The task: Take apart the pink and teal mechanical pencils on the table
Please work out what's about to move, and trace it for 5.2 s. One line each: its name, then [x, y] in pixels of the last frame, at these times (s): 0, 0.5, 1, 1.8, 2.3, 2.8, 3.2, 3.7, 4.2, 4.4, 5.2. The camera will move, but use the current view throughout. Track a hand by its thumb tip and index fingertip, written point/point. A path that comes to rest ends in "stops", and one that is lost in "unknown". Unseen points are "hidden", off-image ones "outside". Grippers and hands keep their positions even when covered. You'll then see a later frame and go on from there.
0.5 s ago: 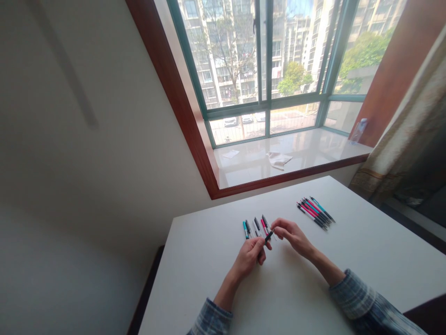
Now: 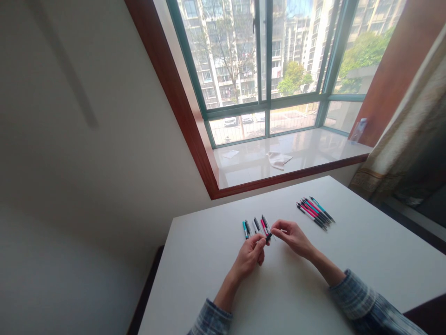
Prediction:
small metal pencil tip: [272, 233] [271, 233] [271, 233] [274, 229] [265, 211] [266, 212] stops
right hand: [273, 230]/[273, 235] [272, 232]/[269, 230] [273, 232]/[271, 228] [276, 228]/[274, 222] [268, 212]/[264, 208] [268, 215]/[264, 208] [274, 218]/[272, 219] [266, 230]/[263, 228] [267, 233]/[262, 218] [268, 233]/[263, 212] [268, 232]/[262, 218]

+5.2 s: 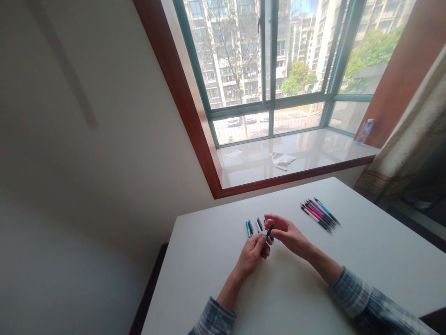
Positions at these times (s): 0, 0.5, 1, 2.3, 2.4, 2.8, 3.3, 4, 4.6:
teal mechanical pencil barrel: [266, 238] [266, 238] [266, 239] [256, 240] stops
black pencil grip section: [270, 230] [271, 229] [282, 214] [272, 225] [275, 222] [282, 214] [278, 216] stops
right hand: [272, 232]/[266, 217] [274, 229]/[268, 216] [285, 214]/[281, 204] [275, 225]/[272, 217] [278, 218]/[275, 213] [280, 216]/[279, 210] [276, 218]/[273, 211] [274, 217]/[272, 212] [273, 218]/[272, 220]

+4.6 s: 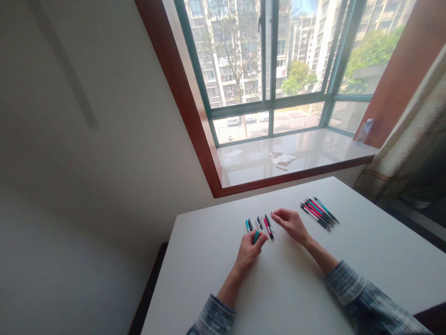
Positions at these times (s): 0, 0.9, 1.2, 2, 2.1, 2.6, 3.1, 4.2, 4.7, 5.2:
teal mechanical pencil barrel: [256, 237] [254, 236] [255, 235] [255, 236] [256, 238] [259, 237] [262, 235] stops
thin white inner pencil tube: hidden hidden hidden hidden hidden hidden [267, 228] [285, 231] stops
left hand: [268, 234]/[264, 243] [262, 230]/[267, 240] [264, 231]/[267, 240] [260, 230]/[265, 236] [259, 229]/[264, 235] [260, 230]/[264, 238] [265, 232]/[268, 240] [267, 234]/[270, 240] stops
right hand: [273, 216]/[271, 218] [279, 209]/[279, 207] [278, 212]/[277, 210] [281, 212]/[275, 211] [281, 212]/[274, 211] [268, 225]/[265, 225] [269, 226]/[268, 229] [285, 224]/[281, 221] [283, 228]/[279, 224] [282, 229]/[279, 225]

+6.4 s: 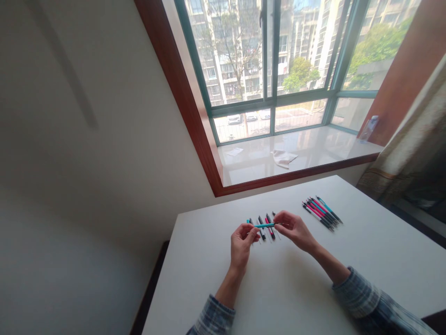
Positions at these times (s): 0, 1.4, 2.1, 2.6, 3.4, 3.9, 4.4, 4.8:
teal mechanical pencil barrel: [265, 226] [276, 221] stops
left hand: [258, 228]/[255, 228] [268, 235]/[265, 235] [270, 236]/[266, 237] [272, 237]/[268, 238] stops
right hand: [274, 226]/[275, 224] [280, 222]/[277, 221] [281, 227]/[278, 229] [271, 238]/[270, 237] [283, 220]/[283, 223] [280, 222]/[278, 225] stops

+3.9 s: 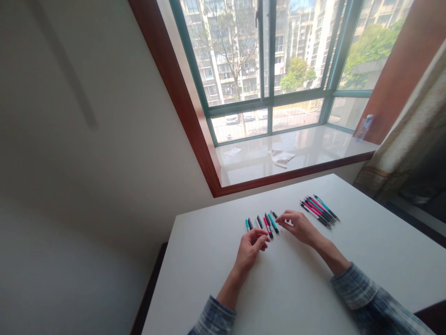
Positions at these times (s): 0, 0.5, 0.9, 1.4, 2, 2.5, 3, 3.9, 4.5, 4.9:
right hand: [278, 221]/[276, 224] [279, 220]/[278, 224] [278, 223]/[276, 225] [278, 224]/[276, 227] [277, 224]/[273, 226] [276, 226]/[273, 227] [277, 225]/[275, 226] [283, 216]/[277, 212] [270, 206]/[269, 209] [271, 207]/[270, 211]

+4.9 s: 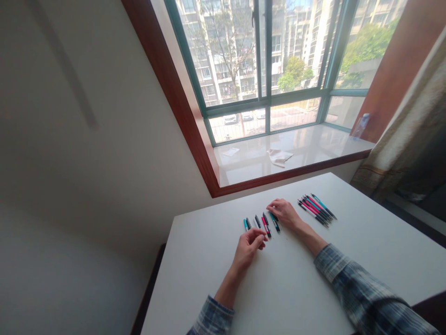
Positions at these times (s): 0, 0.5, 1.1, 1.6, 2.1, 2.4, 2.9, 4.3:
right hand: [269, 207]/[268, 211] [271, 206]/[270, 209] [282, 217]/[278, 208] [279, 222]/[280, 219] [279, 222]/[279, 220] [280, 221]/[278, 219] [280, 216]/[279, 216] [316, 200]/[318, 196]

